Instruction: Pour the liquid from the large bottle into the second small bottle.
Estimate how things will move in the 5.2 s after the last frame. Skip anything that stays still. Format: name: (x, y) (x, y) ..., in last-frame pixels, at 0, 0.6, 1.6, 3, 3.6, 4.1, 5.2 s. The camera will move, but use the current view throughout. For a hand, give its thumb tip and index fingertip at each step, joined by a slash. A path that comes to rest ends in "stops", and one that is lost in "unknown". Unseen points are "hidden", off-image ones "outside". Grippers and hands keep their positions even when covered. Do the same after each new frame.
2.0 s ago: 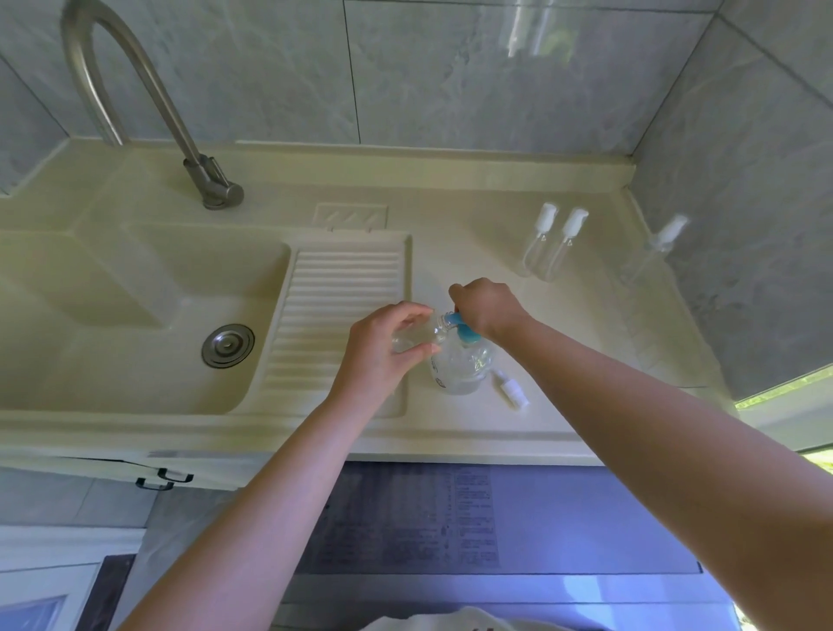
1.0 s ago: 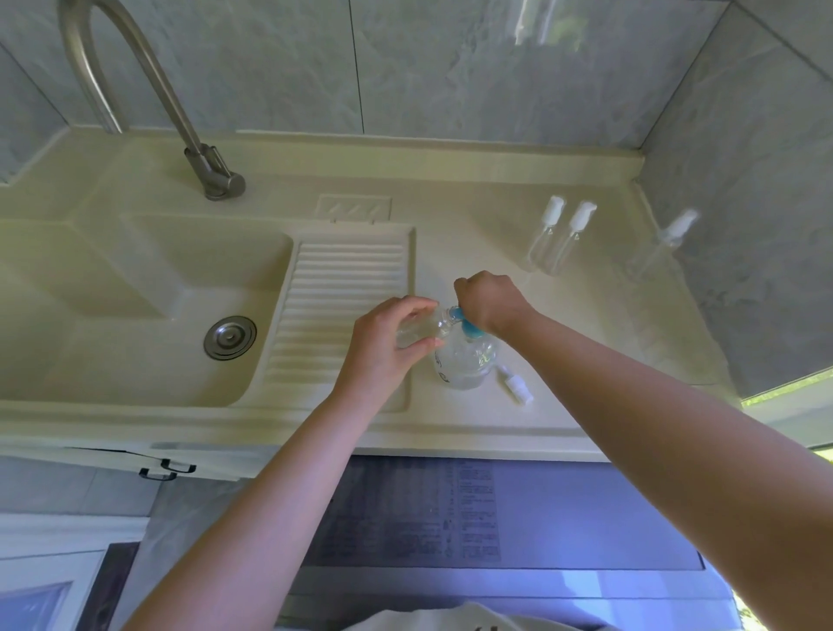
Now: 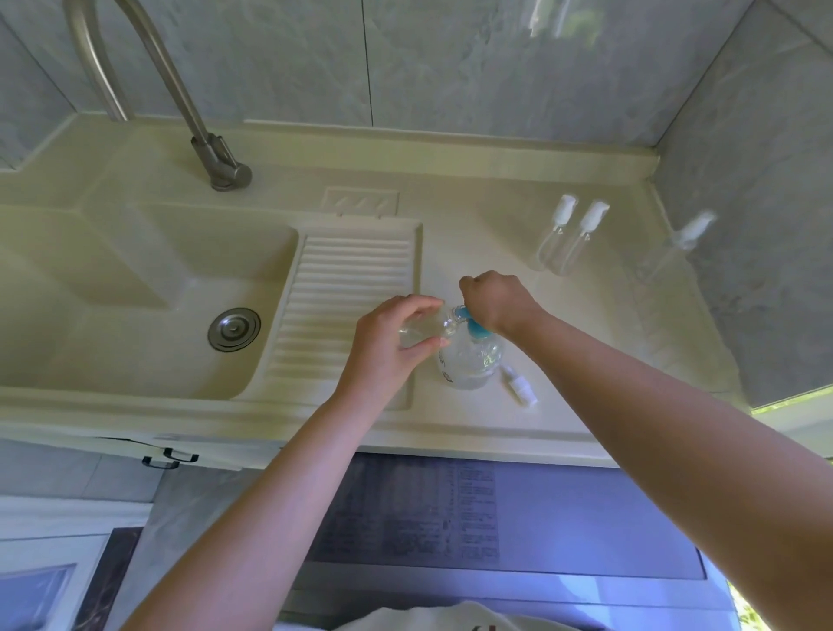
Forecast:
right hand: (476, 290)/(482, 303) (471, 296)/(481, 304) (475, 309)/(484, 304) (477, 302)/(484, 298) (485, 306)/(494, 303) (480, 288)/(486, 304) (476, 303)/(492, 303)

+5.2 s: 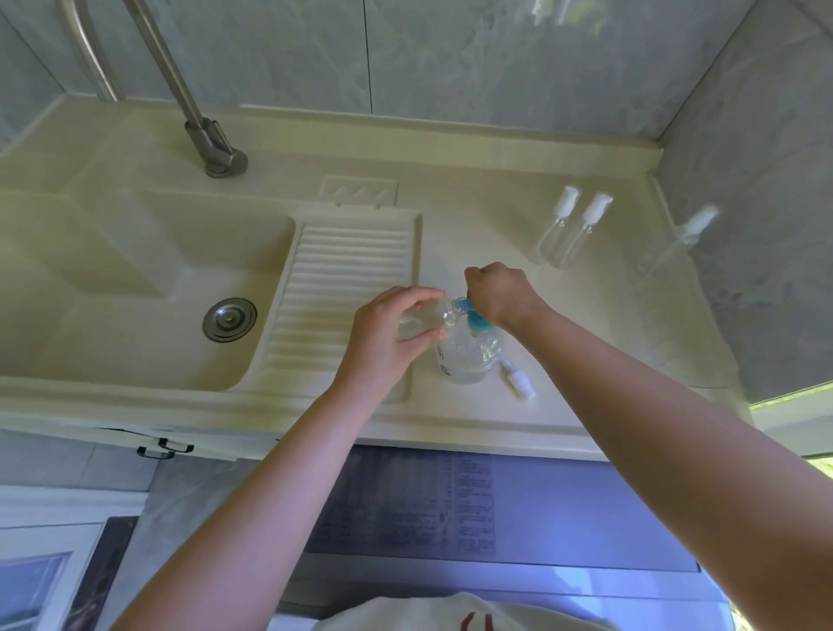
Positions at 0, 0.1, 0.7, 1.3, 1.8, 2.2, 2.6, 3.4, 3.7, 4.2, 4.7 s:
right hand: (476, 296)/(492, 296) (475, 282)/(486, 296) (482, 302)/(490, 298) (477, 294)/(487, 298) (479, 292)/(485, 298) (480, 281)/(484, 299) (477, 298)/(483, 298) (482, 291)/(480, 302) (478, 266)/(476, 297) (479, 267)/(478, 294) (477, 293)/(487, 292)

